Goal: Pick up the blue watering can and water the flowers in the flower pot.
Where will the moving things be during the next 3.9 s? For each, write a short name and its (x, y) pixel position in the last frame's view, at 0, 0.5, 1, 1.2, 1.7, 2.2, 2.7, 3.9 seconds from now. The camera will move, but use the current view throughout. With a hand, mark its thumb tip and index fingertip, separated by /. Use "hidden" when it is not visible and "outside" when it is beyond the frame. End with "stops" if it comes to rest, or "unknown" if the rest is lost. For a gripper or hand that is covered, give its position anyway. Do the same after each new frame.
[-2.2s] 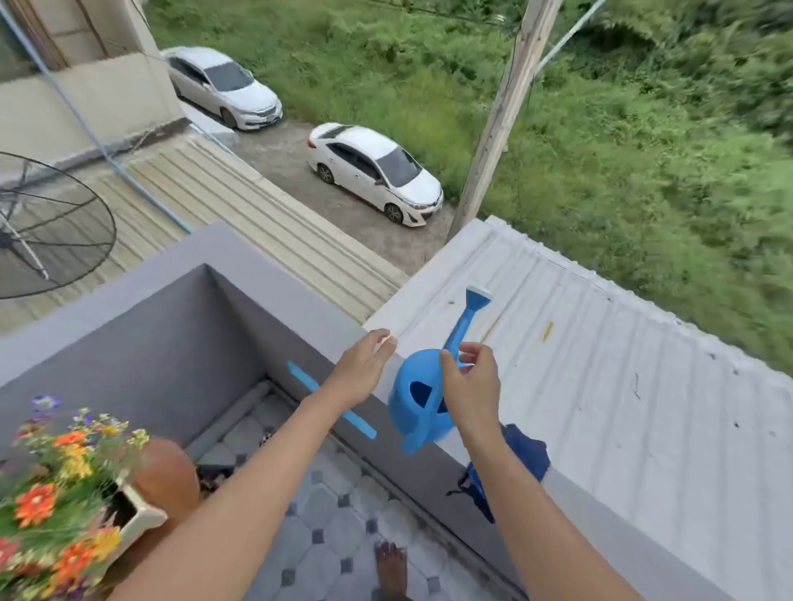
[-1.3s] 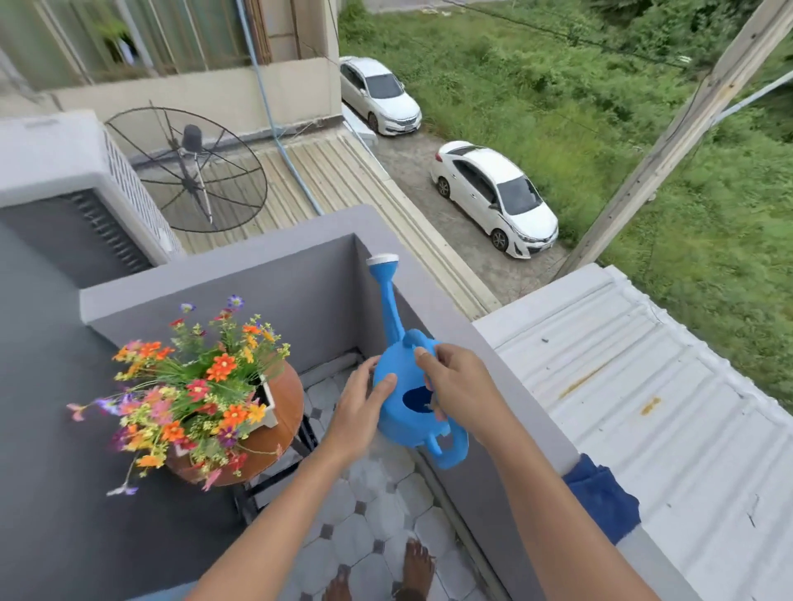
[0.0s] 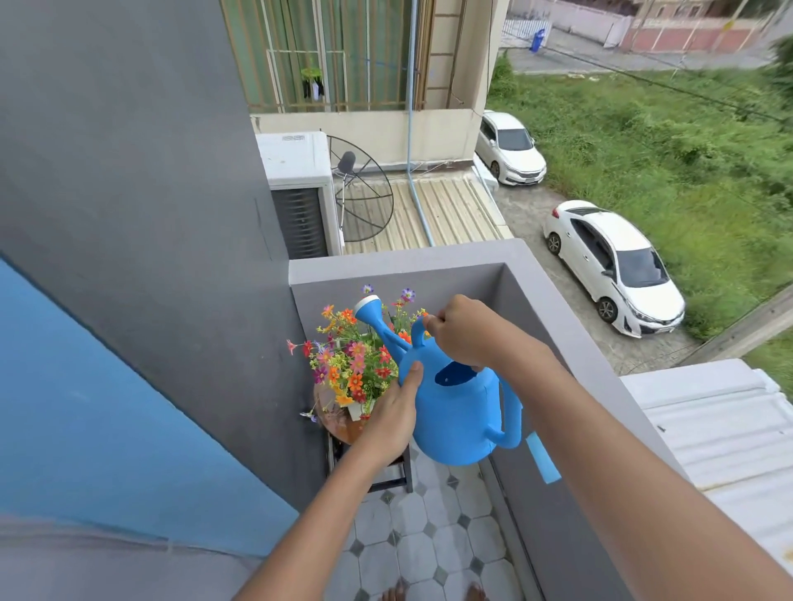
blue watering can: (454, 406) (455, 410) (502, 424) (501, 431) (482, 442) (511, 486) (540, 486) (502, 454)
left hand: (422, 359)/(432, 362) (419, 357)/(430, 368) (473, 367)/(488, 380) (470, 373)/(481, 375) (445, 398)/(456, 403) (485, 450)/(490, 447) (522, 446)/(529, 457) (487, 413)/(494, 436)
right hand: (452, 319)/(437, 305) (444, 320)/(437, 324) (483, 323)/(495, 348) (481, 330)/(490, 353) (475, 368)/(458, 350) (487, 405)/(491, 399) (554, 427)/(520, 388) (485, 365)/(504, 384)

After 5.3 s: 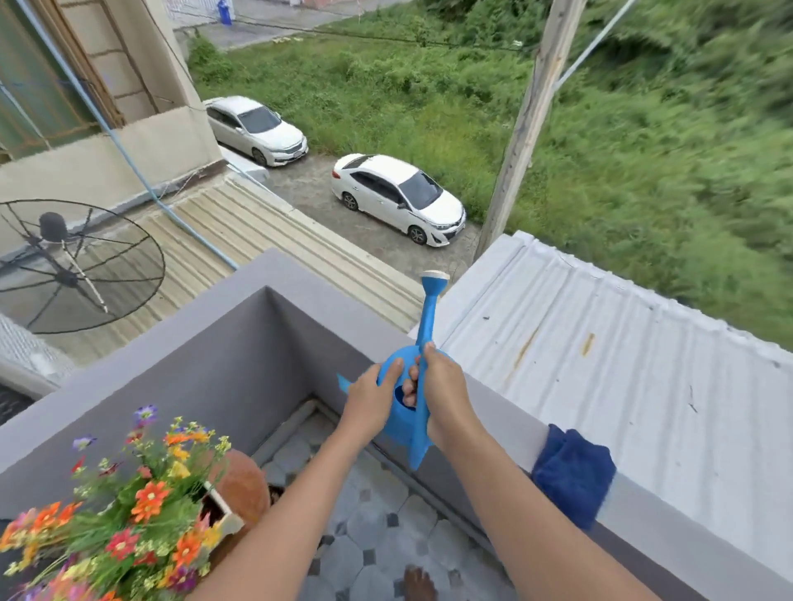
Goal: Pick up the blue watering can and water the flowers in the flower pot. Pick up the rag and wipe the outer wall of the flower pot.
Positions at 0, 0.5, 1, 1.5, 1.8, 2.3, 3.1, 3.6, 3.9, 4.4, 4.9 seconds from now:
blue watering can: (411, 390) (443, 357) stops
dark blue rag: (574, 473) (574, 473) (574, 473) (574, 473) (574, 473) (563, 480) (323, 471) (296, 498) (322, 478) (297, 469) (292, 462)
white flower pot with colorful flowers: (139, 520) (139, 520) (139, 520) (139, 520) (139, 520) (139, 520) (139, 520) (139, 520) (139, 520) (169, 538) (160, 544)
left hand: (398, 361)/(402, 382) (429, 330)/(434, 348) (430, 323)/(433, 343) (527, 313)/(528, 321) (559, 443)/(551, 447) (567, 453)/(553, 468) (297, 455)/(304, 462) (248, 488)/(262, 505) (230, 502)/(249, 508) (228, 513)/(242, 504) (225, 514)/(242, 503)
right hand: (427, 347)/(412, 361) (455, 325)/(440, 337) (455, 321)/(439, 330) (538, 369)/(532, 368) (594, 469)/(593, 457) (583, 478)/(586, 478) (333, 461)/(346, 418) (286, 499)/(300, 500) (312, 467)/(334, 486) (287, 454)/(301, 438) (281, 448)/(294, 430)

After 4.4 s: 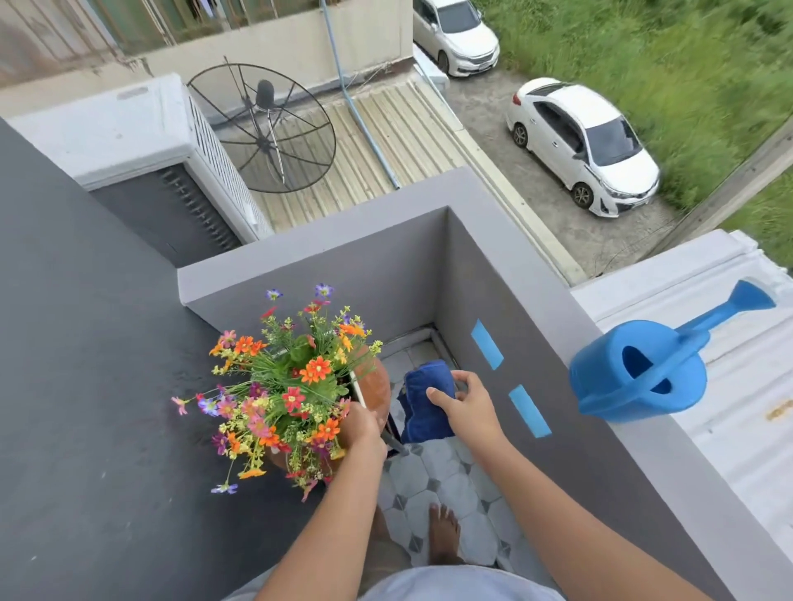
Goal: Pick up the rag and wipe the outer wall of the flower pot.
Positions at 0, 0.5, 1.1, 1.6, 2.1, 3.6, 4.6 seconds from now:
dark blue rag: (426, 401) (427, 391) (435, 350) (407, 319) (466, 238) (411, 309) (430, 320)
white flower pot with colorful flowers: (297, 394) (308, 389) (341, 350) (361, 297) (416, 272) (359, 237) (357, 245)
left hand: (360, 411)/(372, 408) (358, 410)/(372, 407) (342, 403)/(352, 406) (343, 351)/(358, 362) (377, 334)/(384, 345) (342, 305)/(356, 317) (330, 306)/(332, 322)
right hand: (430, 388)/(445, 378) (426, 380)/(440, 368) (436, 347)/(450, 331) (389, 341)/(401, 309) (449, 253)/(462, 225) (409, 352)/(399, 306) (430, 358)/(416, 328)

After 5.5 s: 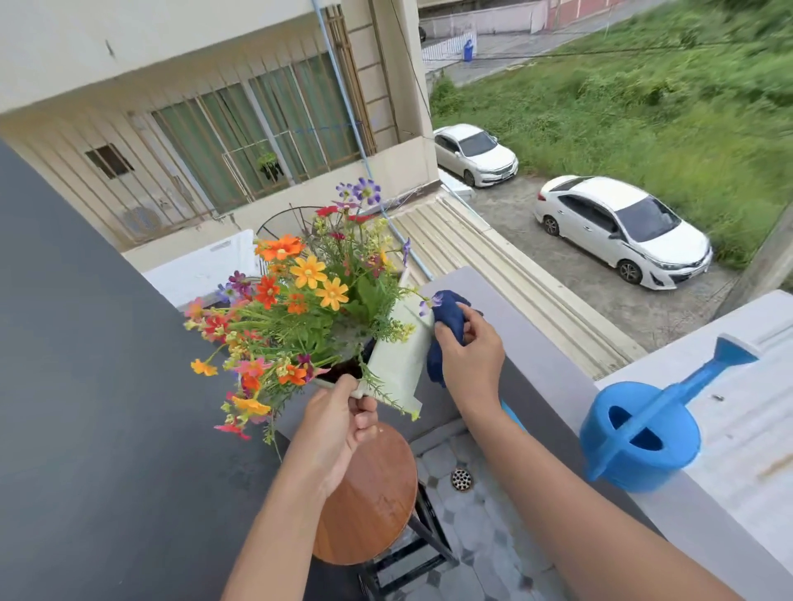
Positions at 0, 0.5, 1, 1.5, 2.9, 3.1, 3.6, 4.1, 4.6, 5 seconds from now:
dark blue rag: (445, 330) (397, 365) (393, 351) (424, 340) (432, 343) (413, 358) (427, 312) (430, 350) (427, 378) (423, 378)
white flower pot with colorful flowers: (335, 325) (322, 314) (321, 317) (325, 320) (331, 313) (331, 310) (331, 318) (344, 325) (351, 332) (363, 318)
left hand: (359, 381)/(357, 392) (348, 369)/(344, 379) (346, 375)/(347, 389) (345, 381)/(338, 393) (341, 375)/(329, 387) (338, 369)/(334, 384) (321, 379)/(311, 393) (296, 385)/(283, 399) (295, 350)/(295, 379) (349, 396)/(358, 408)
right hand: (439, 323)/(447, 306) (390, 380)/(399, 348) (396, 338)/(405, 322) (423, 311)/(425, 311) (422, 340)/(438, 329) (399, 363)/(416, 348) (421, 305)/(424, 289) (407, 312)/(406, 319) (417, 340)/(428, 343) (422, 338)/(425, 332)

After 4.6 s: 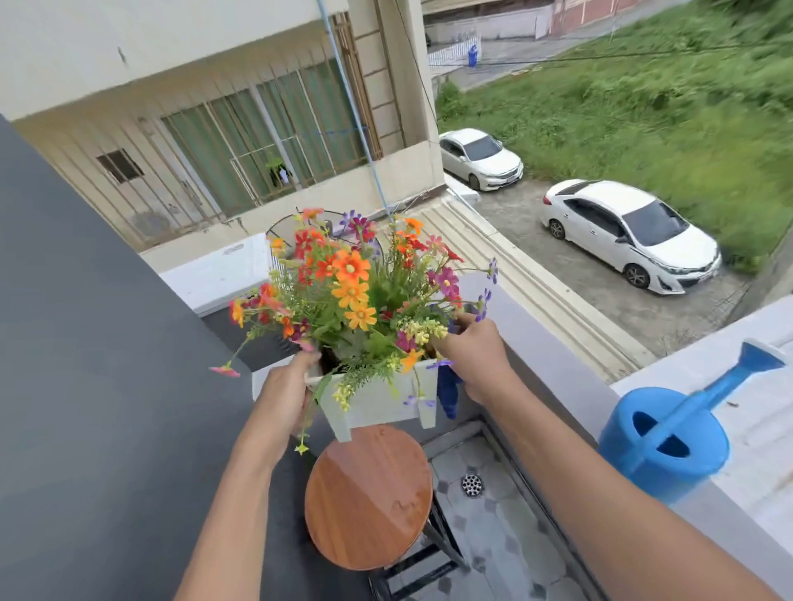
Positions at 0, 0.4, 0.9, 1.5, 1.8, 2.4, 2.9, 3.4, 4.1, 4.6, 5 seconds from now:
dark blue rag: (449, 382) (444, 381) (428, 366) (415, 354) (433, 321) (400, 386) (407, 381) (429, 331) (400, 365) (427, 346) (390, 365)
white flower pot with colorful flowers: (372, 335) (383, 321) (355, 326) (344, 319) (339, 313) (333, 309) (335, 299) (344, 314) (327, 315) (336, 316) (318, 307)
left hand: (316, 353)/(317, 382) (369, 400)/(378, 411) (376, 379)/(394, 383) (355, 377)/(366, 388) (352, 375)/(359, 386) (347, 368)/(350, 376) (345, 361)/(351, 371) (365, 374)/(371, 382) (355, 371)/(366, 377) (346, 374)/(368, 388) (338, 366)/(345, 374)
right hand: (437, 344)/(450, 347) (442, 341)/(445, 335) (407, 362)/(425, 343) (393, 357)/(420, 320) (427, 312)/(434, 288) (396, 402)/(397, 370) (398, 396)/(402, 361) (430, 309)/(439, 290) (403, 342)/(403, 316) (431, 323)/(431, 324) (386, 376)/(390, 347)

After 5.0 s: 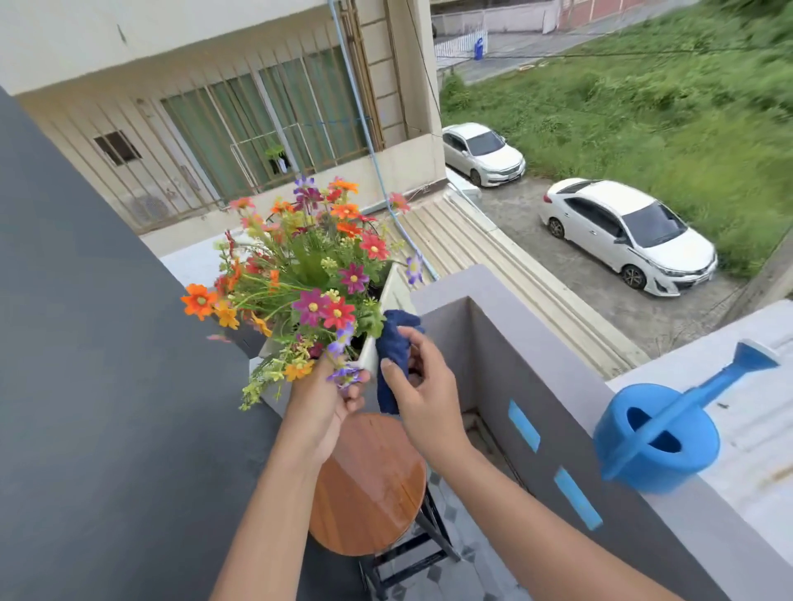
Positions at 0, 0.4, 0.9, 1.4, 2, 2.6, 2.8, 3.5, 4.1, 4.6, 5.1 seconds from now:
dark blue rag: (393, 353) (407, 332) (453, 355) (453, 383) (420, 344) (391, 343) (411, 330) (406, 322) (389, 353) (390, 347) (420, 335)
white flower pot with colorful flowers: (322, 292) (330, 300) (365, 325) (376, 327) (351, 323) (320, 321) (319, 316) (319, 306) (316, 299) (315, 291) (330, 295)
left hand: (341, 352)/(347, 360) (327, 365)/(340, 374) (299, 379)/(308, 391) (302, 346)/(313, 367) (373, 356)/(385, 388) (323, 371)/(358, 390) (323, 368)/(357, 389) (328, 365)/(353, 375) (339, 362)/(358, 365) (342, 358)/(357, 364) (335, 363)/(353, 364)
right hand: (388, 363)/(393, 335) (414, 314)/(419, 298) (439, 307)/(441, 316) (433, 319)/(435, 326) (401, 345)/(420, 332) (380, 353)/(392, 336) (412, 326)/(411, 295) (410, 306)/(400, 287) (387, 351)/(383, 319) (394, 328)/(395, 299) (423, 329)/(426, 301)

